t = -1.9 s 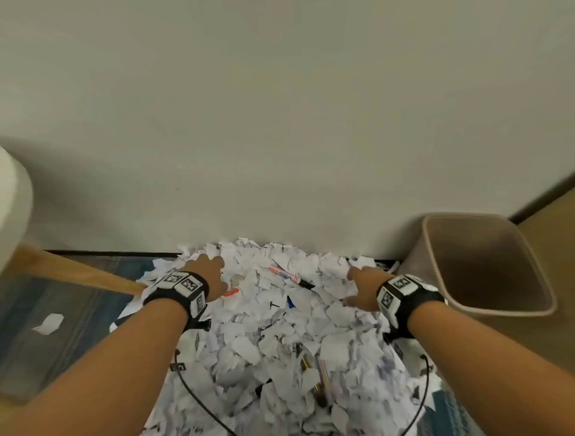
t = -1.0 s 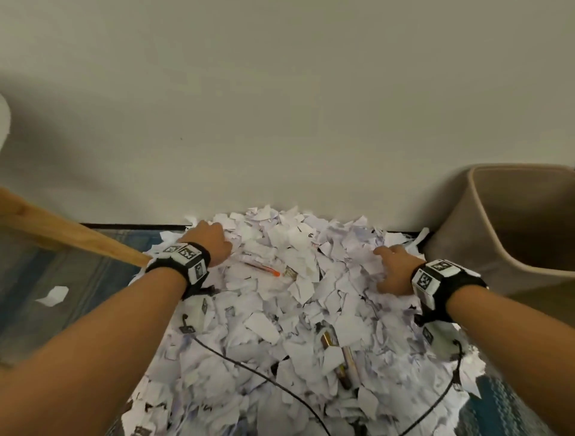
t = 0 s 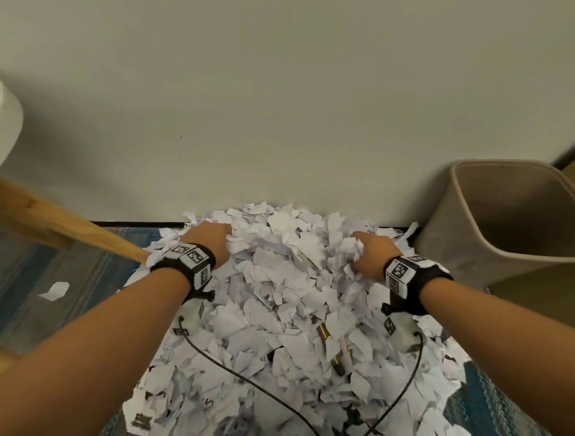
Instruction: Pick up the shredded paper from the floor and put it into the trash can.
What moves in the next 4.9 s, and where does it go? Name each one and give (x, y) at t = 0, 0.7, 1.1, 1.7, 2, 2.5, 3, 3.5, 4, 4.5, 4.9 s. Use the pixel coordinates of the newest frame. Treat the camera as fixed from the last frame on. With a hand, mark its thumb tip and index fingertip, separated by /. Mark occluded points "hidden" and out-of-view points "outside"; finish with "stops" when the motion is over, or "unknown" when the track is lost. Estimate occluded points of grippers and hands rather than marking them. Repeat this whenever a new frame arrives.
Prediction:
handful of shredded white paper: hidden hidden (254, 228) (303, 176) (422, 138) (533, 163) hidden hidden hidden hidden hidden
handful of shredded white paper: hidden hidden (324, 223) (401, 156) (509, 131) (569, 163) (501, 228) hidden hidden hidden hidden
left hand: (221, 247)/(229, 234) (242, 297)/(239, 267) (242, 246)/(244, 235) (299, 167)/(311, 159) (412, 127)/(434, 116) (536, 171)/(542, 149) (544, 173)/(531, 156) (441, 145)/(439, 151) (251, 231)/(245, 217) (277, 236)/(291, 228) (248, 255)/(228, 227)
right hand: (354, 257)/(352, 252) (286, 297)/(286, 253) (329, 236)/(333, 232) (393, 169)/(396, 165) (501, 140)/(499, 134) (527, 186)/(549, 174) (519, 196)/(530, 166) (506, 127)/(500, 132) (355, 258)/(360, 240) (330, 256)/(321, 236) (315, 297)/(295, 276)

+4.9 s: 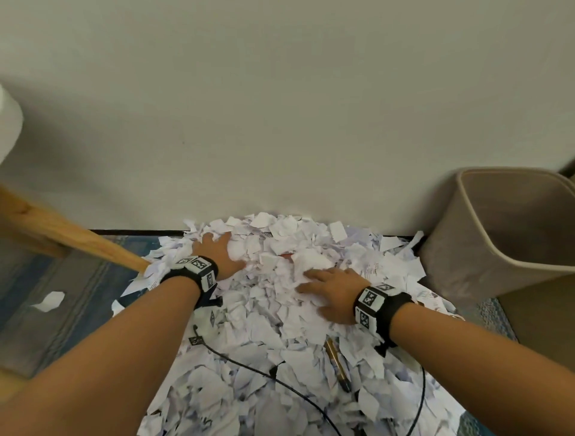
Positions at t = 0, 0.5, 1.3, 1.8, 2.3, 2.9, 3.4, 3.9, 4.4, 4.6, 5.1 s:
handful of shredded white paper: hidden hidden hidden hidden hidden (236, 255) (261, 228) (312, 204) (417, 160) (486, 154) (542, 181)
handful of shredded white paper: hidden hidden hidden hidden hidden (298, 260) (348, 227) (371, 192) (524, 135) outside outside
left hand: (249, 265)/(229, 236) (247, 280)/(252, 241) (225, 311)/(240, 284) (208, 286)/(219, 272) (226, 303)/(232, 290) (223, 256)/(222, 261) (243, 228)/(249, 234) (292, 194)/(303, 200) (398, 146)/(411, 160) (468, 138)/(485, 147) (556, 188)/(554, 167)
right hand: (318, 309)/(298, 286) (351, 277)/(348, 260) (333, 303)/(312, 269) (280, 325)/(266, 284) (283, 333)/(257, 300) (306, 268)/(301, 252) (355, 236)/(353, 230) (370, 201)/(369, 193) (501, 144)/(510, 134) (560, 152)/(573, 139) (555, 188)/(568, 185)

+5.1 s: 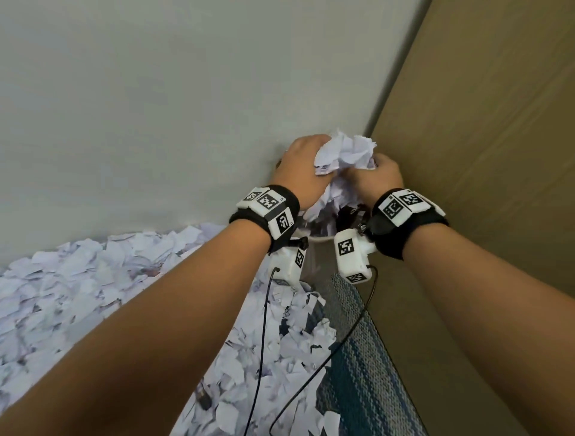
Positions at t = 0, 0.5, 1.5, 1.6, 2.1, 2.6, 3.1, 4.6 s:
handful of shredded white paper: (355, 157) (311, 217) stops
left hand: (335, 167)/(334, 148) (316, 180)/(334, 153) (221, 178)/(235, 176) (194, 186)/(206, 185) (45, 263)/(56, 262) (115, 316)/(114, 280) (42, 303)/(67, 277) (37, 259)/(52, 238)
right hand: (336, 167)/(350, 163) (353, 179)/(342, 166) (306, 163)/(309, 162) (284, 161)/(286, 162) (188, 230)/(187, 229) (184, 291)/(173, 278) (147, 256)/(157, 235) (194, 239)/(192, 234)

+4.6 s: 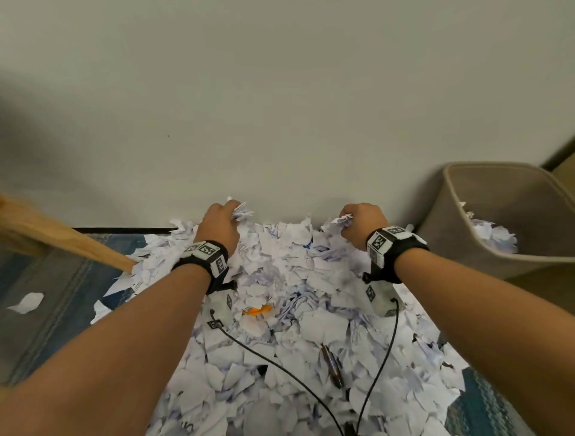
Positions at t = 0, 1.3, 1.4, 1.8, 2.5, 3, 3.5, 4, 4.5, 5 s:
handful of shredded white paper: (240, 212) (325, 266) (322, 249) (296, 212) (344, 151) (333, 145) (400, 110) (527, 137) (520, 178) (488, 217)
handful of shredded white paper: (341, 222) (349, 288) (352, 276) (363, 221) (425, 156) (414, 169) (460, 139) outside (510, 223) (510, 223)
white marker with black cap: hidden hidden hidden (382, 284) (420, 228) (416, 233) (445, 212) (552, 225) hidden hidden
gold and black pen: (332, 366) (332, 366) (332, 366) (315, 300) (333, 227) (331, 245) stops
left hand: (231, 219)/(240, 205) (318, 273)/(325, 265) (310, 254)/(317, 248) (293, 210)/(294, 207) (345, 144)/(343, 150) (336, 144)/(333, 146) (402, 106)/(403, 99) (534, 148)/(522, 119) (506, 184)/(542, 140) (475, 161)/(488, 158)
right hand: (348, 228)/(343, 223) (366, 312)/(352, 281) (367, 291)/(355, 271) (372, 240)/(370, 231) (428, 175)/(427, 161) (420, 179)/(422, 166) (460, 153)/(465, 138) (566, 168)/outside (558, 180)/outside (556, 162)/(548, 162)

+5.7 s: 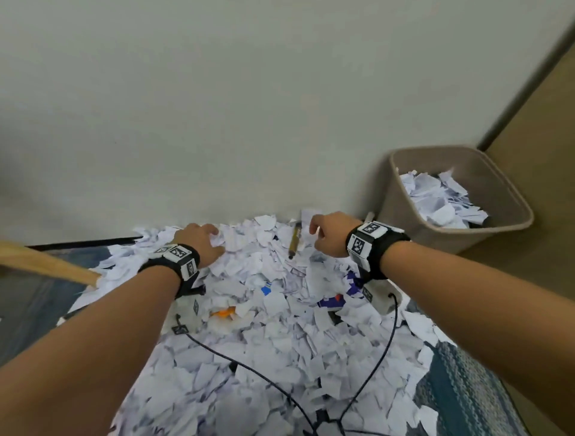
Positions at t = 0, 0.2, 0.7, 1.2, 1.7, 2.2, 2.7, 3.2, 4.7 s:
handful of shredded white paper: hidden hidden (240, 256) (193, 201) (164, 222) (166, 256) hidden hidden hidden
left hand: (224, 248)/(214, 232) (240, 279)/(215, 241) (233, 261)/(232, 258) (199, 198)/(187, 200) (166, 224)/(165, 229) (169, 259)/(159, 253) (166, 307)/(149, 276) (145, 310)/(158, 287) (230, 362)/(244, 307)
right hand: (316, 242)/(313, 233) (295, 273)/(287, 247) (287, 278)/(289, 269) (256, 269)/(255, 252) (251, 274)/(252, 235) (226, 273)/(224, 229) (223, 261)/(227, 246) (237, 276)/(224, 277) (303, 335)/(289, 302)

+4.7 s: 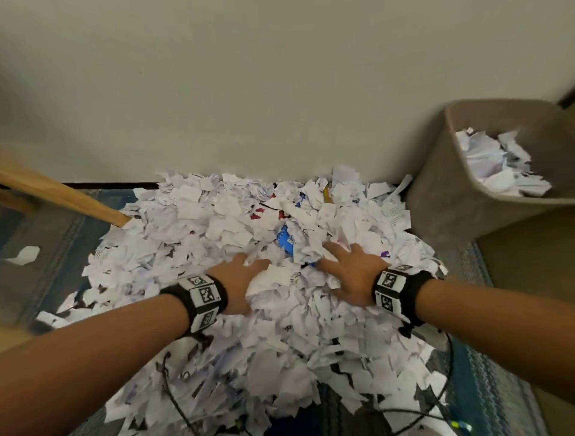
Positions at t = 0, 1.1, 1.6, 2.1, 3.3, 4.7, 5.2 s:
handful of shredded white paper: hidden (280, 221) (363, 109) (547, 50) (499, 158) stops
handful of shredded white paper: hidden (348, 223) (431, 96) outside (544, 133) (532, 155) (532, 155)
left hand: (251, 310)/(267, 261) (262, 221)/(270, 228) (343, 112)/(351, 125) (518, 72)/(528, 54) (499, 118)/(525, 84) (210, 217)/(199, 192) (229, 223)/(223, 208)
right hand: (325, 294)/(313, 261) (352, 223)/(341, 207) (440, 111)/(433, 62) outside (573, 124)/outside (331, 245)/(340, 198) (336, 260)/(332, 249)

